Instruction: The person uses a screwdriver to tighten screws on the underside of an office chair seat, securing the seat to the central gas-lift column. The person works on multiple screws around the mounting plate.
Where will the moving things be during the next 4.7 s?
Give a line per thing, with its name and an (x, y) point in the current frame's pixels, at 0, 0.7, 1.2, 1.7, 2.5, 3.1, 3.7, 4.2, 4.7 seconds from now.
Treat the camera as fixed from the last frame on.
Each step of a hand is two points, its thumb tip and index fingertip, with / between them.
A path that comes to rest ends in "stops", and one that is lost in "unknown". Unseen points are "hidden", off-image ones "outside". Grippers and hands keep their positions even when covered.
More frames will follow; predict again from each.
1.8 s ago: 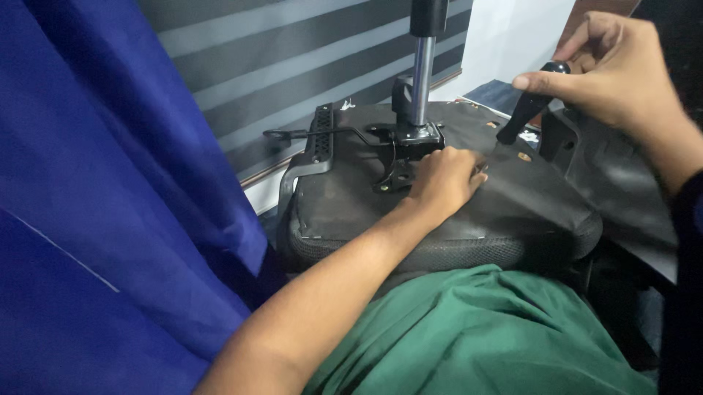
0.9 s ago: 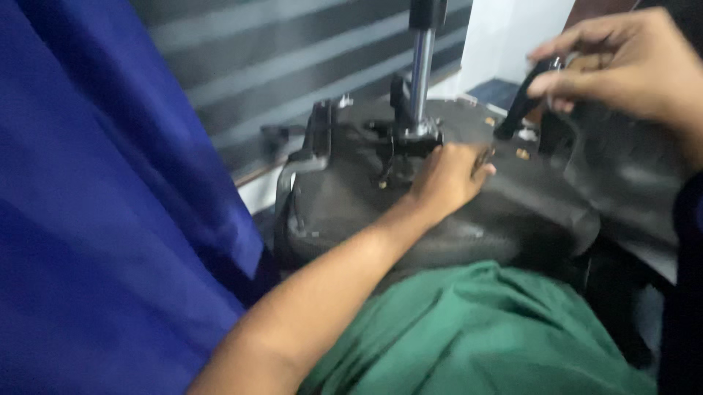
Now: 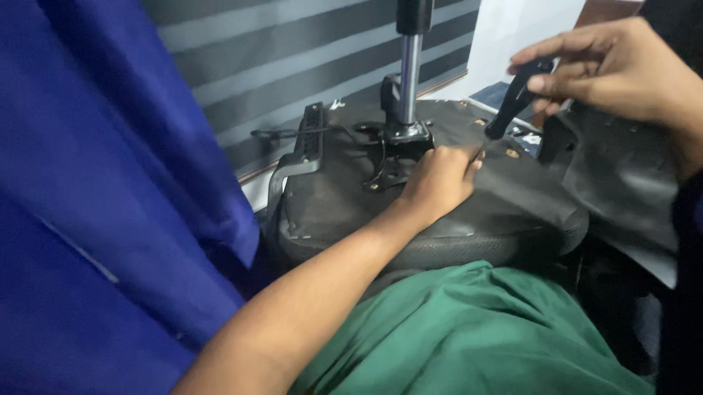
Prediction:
black-handled screwdriver: (510, 110) (522, 114) (510, 112) (516, 114) (524, 118) (518, 119) (510, 118) (516, 125) (511, 120)
right hand: (534, 83)/(521, 64) (534, 87)/(549, 84) (534, 74)/(556, 63) (530, 78)/(550, 69) (538, 87)/(540, 56) (547, 85)/(537, 55) (544, 95)/(533, 75) (537, 99)/(531, 89) (549, 97)/(530, 80)

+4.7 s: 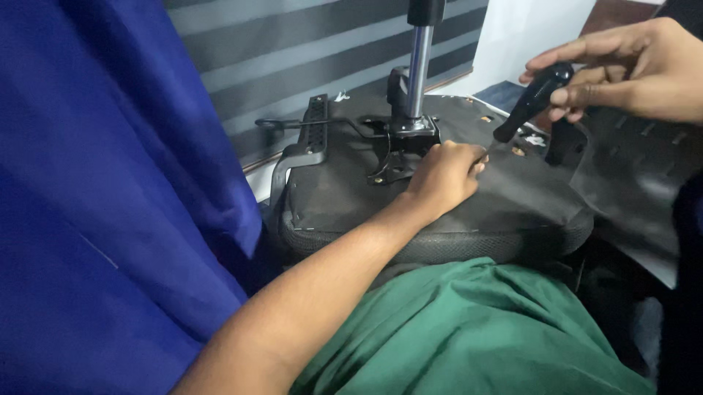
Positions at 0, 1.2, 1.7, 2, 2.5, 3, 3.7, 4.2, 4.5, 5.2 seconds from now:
right hand: (562, 91)/(544, 72) (546, 83)/(559, 59) (542, 77)/(555, 57) (532, 78)/(534, 57) (535, 96)/(527, 59) (546, 79)/(533, 58) (542, 81)/(567, 70) (556, 75)/(577, 69) (561, 73)/(572, 53) (550, 79)/(568, 69)

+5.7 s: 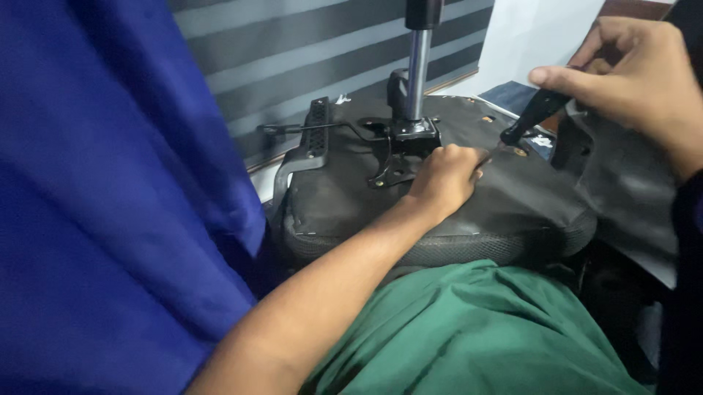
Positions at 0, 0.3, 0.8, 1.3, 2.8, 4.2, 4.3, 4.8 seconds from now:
black-handled screwdriver: (528, 118) (528, 121) (539, 115) (538, 106) (525, 123) (532, 120) (535, 134) (524, 112)
right hand: (560, 78)/(585, 77) (575, 93)/(560, 75) (555, 82)/(553, 49) (562, 55)/(585, 69) (548, 101)/(586, 97) (544, 85)/(580, 92) (545, 99)/(555, 58) (548, 104)/(544, 81)

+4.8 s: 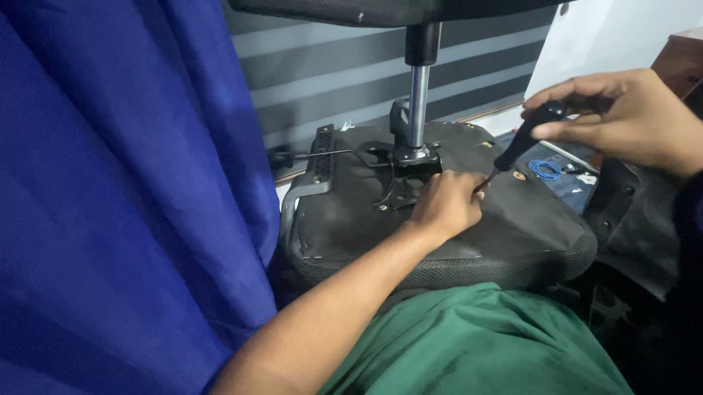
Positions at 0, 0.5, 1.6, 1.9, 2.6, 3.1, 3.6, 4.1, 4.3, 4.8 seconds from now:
black-handled screwdriver: (520, 144) (515, 142) (512, 154) (504, 157) (516, 154) (521, 153) (516, 153) (520, 150) stops
left hand: (478, 192)/(480, 192) (479, 194)/(477, 190) (474, 198)/(475, 195) (473, 197)/(475, 193) (468, 198)/(473, 195) (470, 196)/(474, 195) (461, 202)/(470, 198) (465, 199)/(471, 197) stops
right hand: (541, 138)/(538, 115) (543, 125)/(537, 106) (524, 127)/(546, 114) (528, 155)/(512, 124) (543, 129)/(570, 122) (537, 125)/(568, 119) (544, 142)/(552, 124) (546, 139)/(548, 117) (529, 119)/(533, 111) (545, 121)/(544, 103)

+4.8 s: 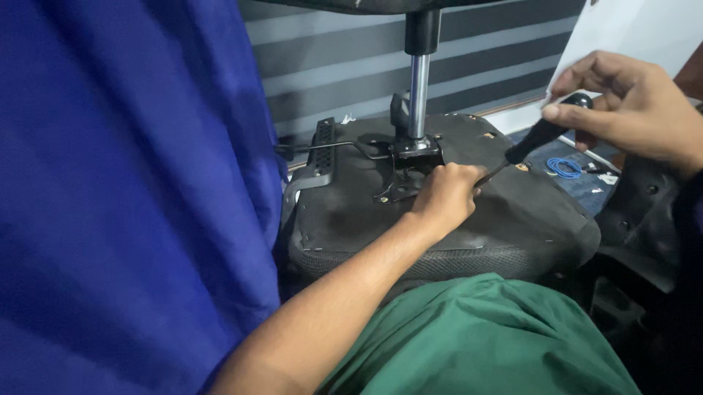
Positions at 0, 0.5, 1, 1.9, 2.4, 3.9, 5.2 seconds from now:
black-handled screwdriver: (533, 140) (531, 139) (531, 140) (497, 148) (495, 148) (512, 141) (521, 145)
right hand: (554, 112)/(555, 93) (547, 123)/(552, 106) (554, 113)/(574, 105) (509, 147)/(498, 115) (506, 148)/(490, 118) (532, 127)/(522, 113) (543, 120)/(566, 110)

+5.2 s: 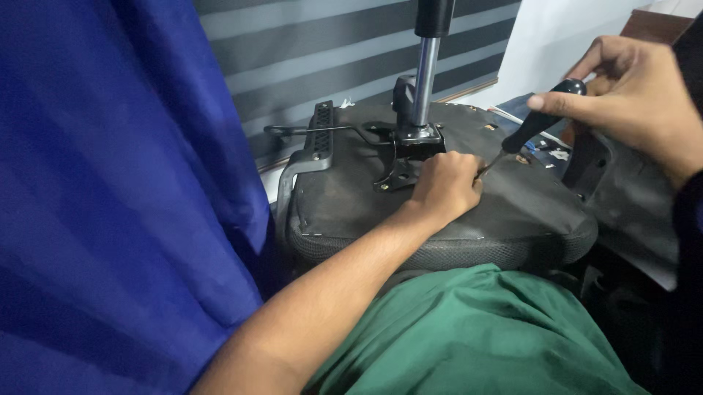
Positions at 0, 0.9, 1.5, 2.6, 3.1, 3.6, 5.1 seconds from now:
right hand: (555, 102)/(576, 91) (568, 111)/(549, 99) (568, 107)/(582, 99) (565, 104)/(588, 99) (560, 108)/(569, 90) (564, 108)/(560, 90) (577, 121)/(559, 105)

